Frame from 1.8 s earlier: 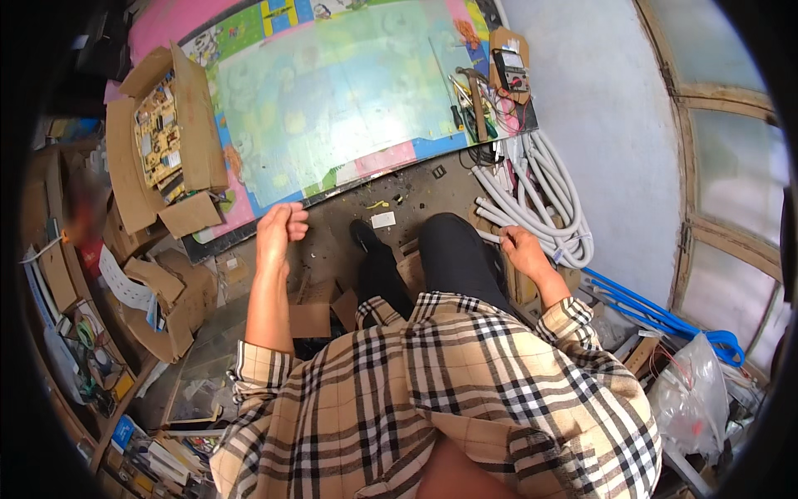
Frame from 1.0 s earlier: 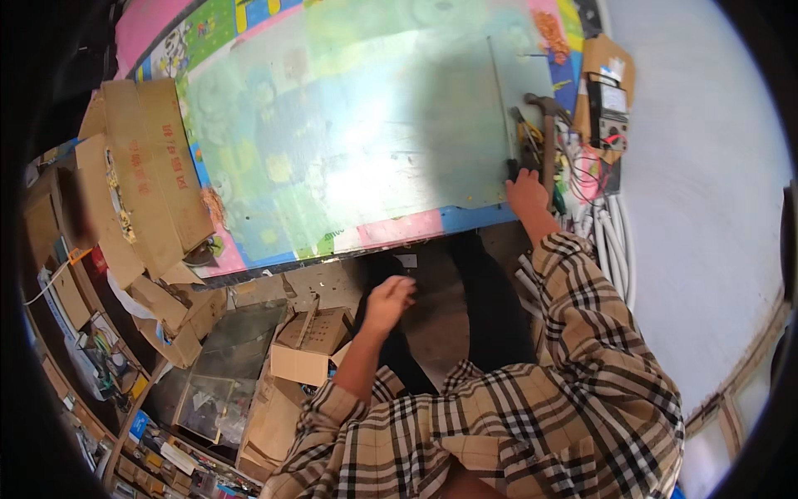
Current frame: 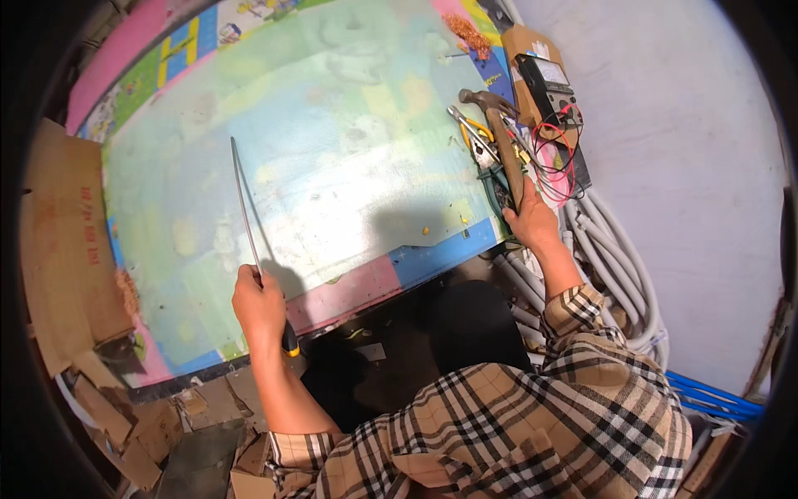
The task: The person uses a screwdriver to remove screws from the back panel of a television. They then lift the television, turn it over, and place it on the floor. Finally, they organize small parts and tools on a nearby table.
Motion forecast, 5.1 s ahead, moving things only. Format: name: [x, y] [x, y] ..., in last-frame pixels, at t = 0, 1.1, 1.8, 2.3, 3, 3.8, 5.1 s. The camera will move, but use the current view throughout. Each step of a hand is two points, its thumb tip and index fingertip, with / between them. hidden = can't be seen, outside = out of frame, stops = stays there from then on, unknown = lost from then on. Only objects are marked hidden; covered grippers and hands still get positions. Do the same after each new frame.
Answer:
long screwdriver with black and yellow handle: [257, 259] [219, 284] [220, 276] [230, 281] [252, 269] [209, 288] [205, 281]
claw hammer with wooden handle: [503, 141] [452, 56] stops
green-handled pliers: [491, 181] [491, 181] [486, 179] [419, 220] [434, 201] [429, 209] [429, 209]
green-handled screwdriver: [481, 143] [481, 143] [501, 160] [430, 184] [447, 164] [439, 185] [439, 185]
small yellow-handled cutters: [475, 131] [475, 131] [475, 131] [351, 126] [414, 163] stops
left hand: [262, 275]/[265, 280] [235, 302]/[217, 290] [236, 302]/[218, 282] [249, 294]/[245, 289] [268, 285]/[264, 281] [228, 314]/[214, 306] [404, 261]/[399, 253]
right hand: [509, 210]/[530, 175] [511, 101]/[511, 87] [503, 203]/[513, 182] [454, 244]/[448, 220] [463, 223]/[458, 199] [486, 197]/[509, 173] [514, 218]/[545, 188]

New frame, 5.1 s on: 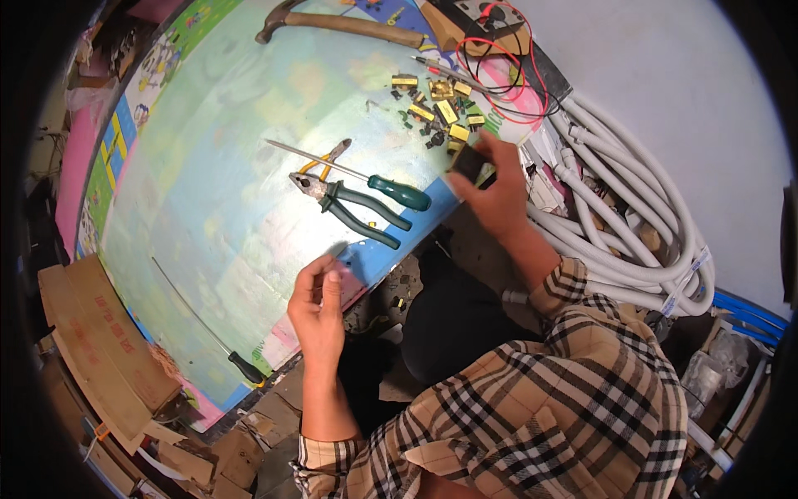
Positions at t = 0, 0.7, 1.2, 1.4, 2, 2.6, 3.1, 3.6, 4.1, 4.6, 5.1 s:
black rectangular component: [470, 163] [248, 291] [240, 297] stops
bunch of small yellow and black transformers: [439, 107] [439, 107] [420, 106] [422, 111] [407, 104] [336, 78] [306, 94] [216, 287] [228, 285] stops
handful of small yellow and black components: hidden hidden hidden hidden hidden hidden hidden [354, 110] [354, 110] [325, 97] [350, 100]
left hand: [333, 271]/[334, 260] [243, 292]/[238, 288] [288, 247]/[280, 233] [373, 144]/[358, 113] [388, 84]/[383, 76] [335, 68]/[326, 66] [304, 83]/[287, 80] [218, 274]/[201, 276] [212, 290]/[193, 282] [264, 316]/[249, 304] [277, 310]/[275, 301]
right hand: [453, 178]/[483, 131] [456, 117]/[483, 93] [418, 133]/[441, 85] [427, 159]/[448, 99] [423, 85]/[422, 71] [347, 69]/[344, 60] [312, 83]/[303, 77] [209, 274]/[196, 255] [420, 162]/[432, 105] [315, 107]/[306, 62] [350, 120]/[346, 108]

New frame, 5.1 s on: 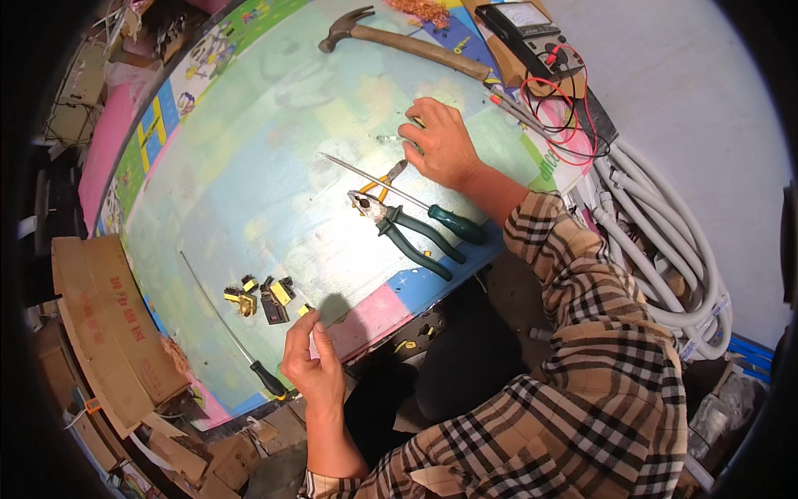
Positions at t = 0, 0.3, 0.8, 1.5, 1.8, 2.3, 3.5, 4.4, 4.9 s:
handful of small yellow and black components: [415, 126] [418, 107] [414, 118] [258, 258] [248, 270] [254, 274] stops
small round black component: [466, 167] [466, 167] [466, 167] [466, 167] [466, 167] hidden [455, 97] [280, 274] [280, 274]
left hand: [316, 325]/[315, 315] [319, 326]/[318, 318] [320, 338]/[318, 327] [329, 341]/[326, 331] [320, 339]/[317, 329] [323, 337]/[321, 327] [320, 332]/[317, 323] [307, 336]/[303, 327] [316, 326]/[313, 317]
right hand: [408, 146]/[405, 133] [408, 122]/[410, 111] [411, 117]/[417, 106] [270, 257]/[271, 250] [268, 261]/[256, 235] [423, 138]/[444, 91] [456, 91]/[467, 90] [391, 146]/[389, 140] [492, 88]/[490, 86]

